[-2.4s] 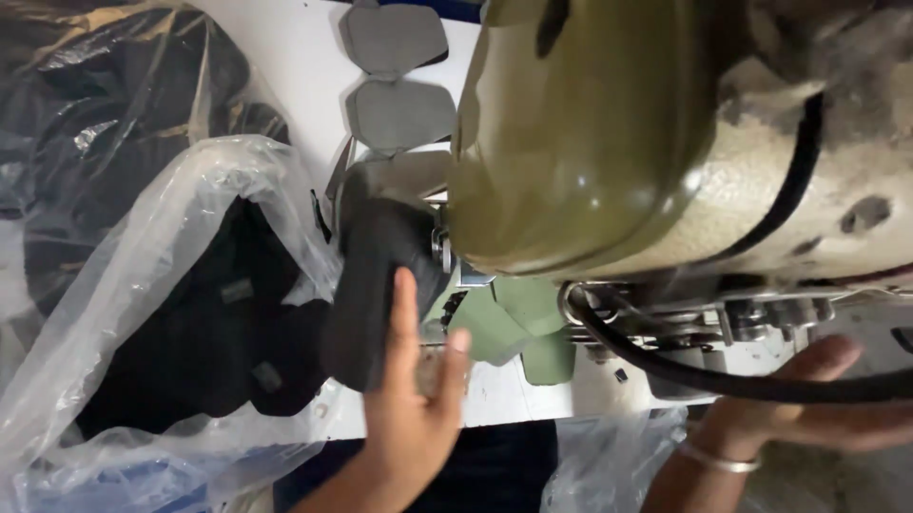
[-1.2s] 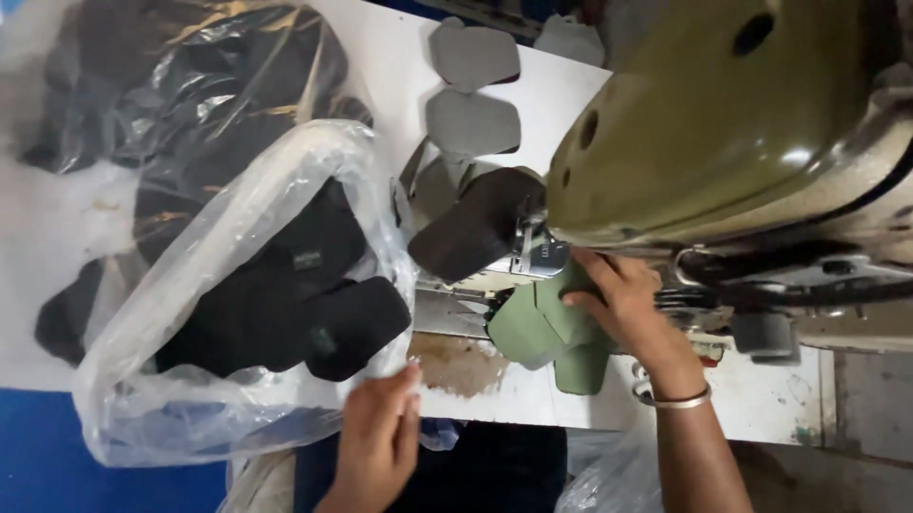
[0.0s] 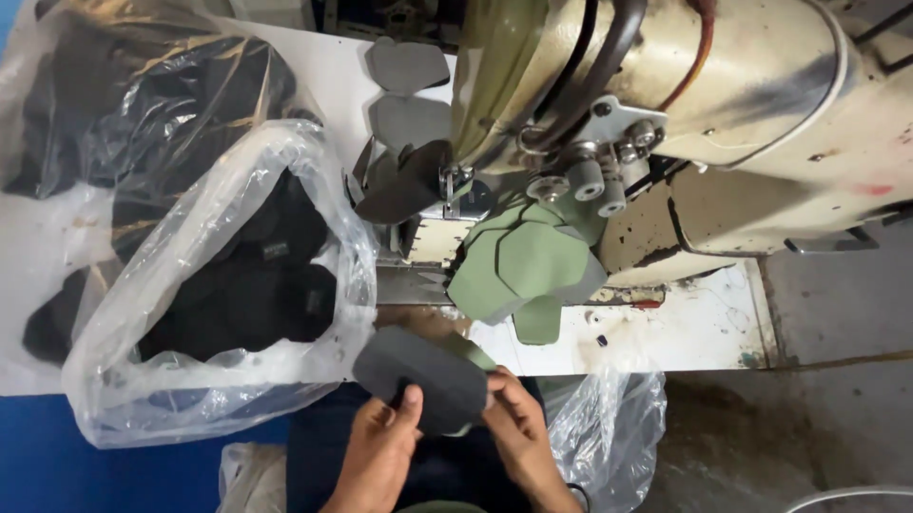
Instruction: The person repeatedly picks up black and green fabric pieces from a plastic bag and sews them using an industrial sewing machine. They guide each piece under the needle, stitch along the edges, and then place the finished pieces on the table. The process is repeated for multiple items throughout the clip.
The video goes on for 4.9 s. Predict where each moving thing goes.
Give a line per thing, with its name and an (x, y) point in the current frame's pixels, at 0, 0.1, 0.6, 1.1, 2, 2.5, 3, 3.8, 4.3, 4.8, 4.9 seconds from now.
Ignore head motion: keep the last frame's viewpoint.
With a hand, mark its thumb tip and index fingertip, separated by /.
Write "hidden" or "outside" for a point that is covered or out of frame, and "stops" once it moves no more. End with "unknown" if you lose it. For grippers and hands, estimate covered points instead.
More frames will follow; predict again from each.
black fabric piece: (419, 378) (418, 380) (422, 399) (423, 398) (428, 277) (416, 212) (416, 192) (390, 187) (389, 189) (389, 225) (395, 234)
green fabric piece: (465, 353) (443, 342) (426, 351) (466, 376) (447, 224) (447, 237) (414, 229) (455, 200) hidden hidden hidden
left hand: (411, 392)/(432, 383) (416, 393)/(425, 387) (421, 411)/(415, 382) (423, 408)/(414, 376) (460, 293)/(448, 257) (430, 251)/(434, 207) (413, 236)/(438, 199) (434, 225)/(411, 182) (430, 220)/(416, 189) (437, 266)/(416, 231) (453, 273)/(425, 234)
right hand: (484, 412)/(480, 386) (489, 409)/(478, 394) (471, 427)/(477, 422) (480, 424)/(494, 414) (488, 306)/(493, 284) (605, 278)/(648, 262) (747, 281)/(791, 286) (518, 330)/(528, 326) (519, 328)/(526, 326) (682, 301)/(723, 299) (747, 272)/(790, 272)

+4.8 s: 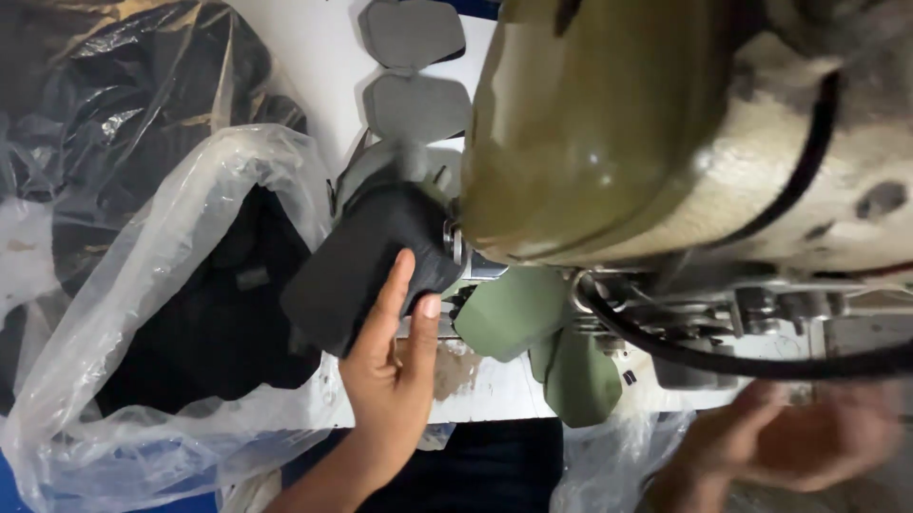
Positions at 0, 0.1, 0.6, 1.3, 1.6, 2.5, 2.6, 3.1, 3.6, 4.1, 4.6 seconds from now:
black fabric piece: (371, 266) (378, 284) (395, 262) (393, 219) stops
black fabric piece: (268, 349) (268, 349) (268, 349) (268, 349) (268, 349) (264, 336) (269, 339) (355, 434) (437, 439) (423, 438) (417, 447)
green fabric piece: (582, 379) (582, 379) (582, 379) (595, 371) (581, 369) (515, 459) (499, 464) (446, 491) outside outside outside
left hand: (436, 316)/(408, 266) (457, 327)/(420, 276) (491, 329)/(436, 264) (423, 383)/(419, 353) (394, 396)/(396, 370) (255, 339)/(190, 297) (259, 343)/(205, 289) (300, 431)/(304, 428) (392, 449)/(414, 431) (407, 458)/(394, 416) (403, 464)/(375, 405)
right hand: (750, 364)/(808, 371) (857, 355)/outside (873, 334)/outside (573, 387)/(612, 348) (570, 379)/(591, 349) (533, 436)/(540, 404) (511, 443)/(512, 417) (485, 454)/(459, 437) (466, 469)/(452, 452) (477, 469)/(477, 459) (484, 476)/(487, 433)

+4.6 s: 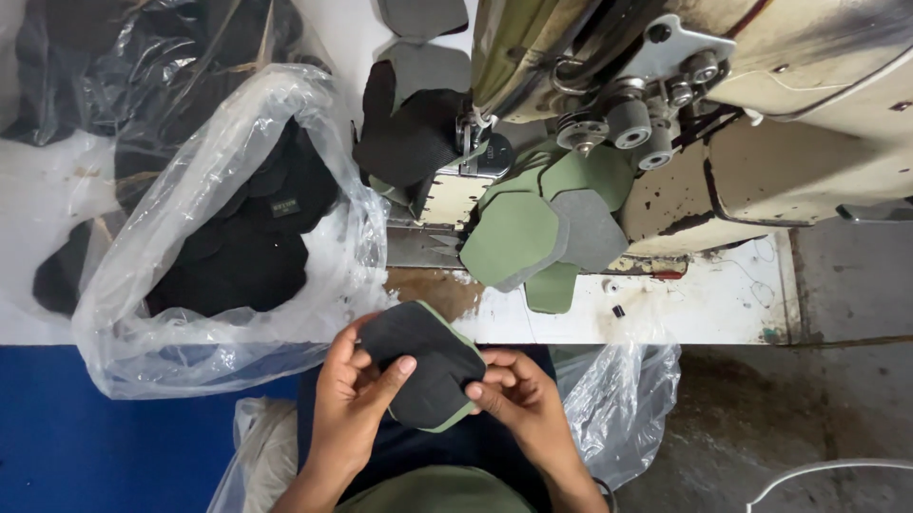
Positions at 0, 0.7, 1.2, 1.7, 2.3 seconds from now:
black fabric piece: (419, 365) (430, 261) (422, 181) (424, 151) (390, 138)
green fabric piece: (454, 410) (469, 226) (450, 232) (427, 226) (437, 201)
left hand: (408, 360)/(385, 316) (463, 274)/(458, 241) (445, 213)/(442, 161) (424, 200)/(447, 156) (431, 175)/(412, 115)
right hand: (478, 390)/(481, 356) (494, 293)/(503, 261) (689, 249)/(715, 248) (809, 259)/(816, 260) (486, 324)/(496, 323)

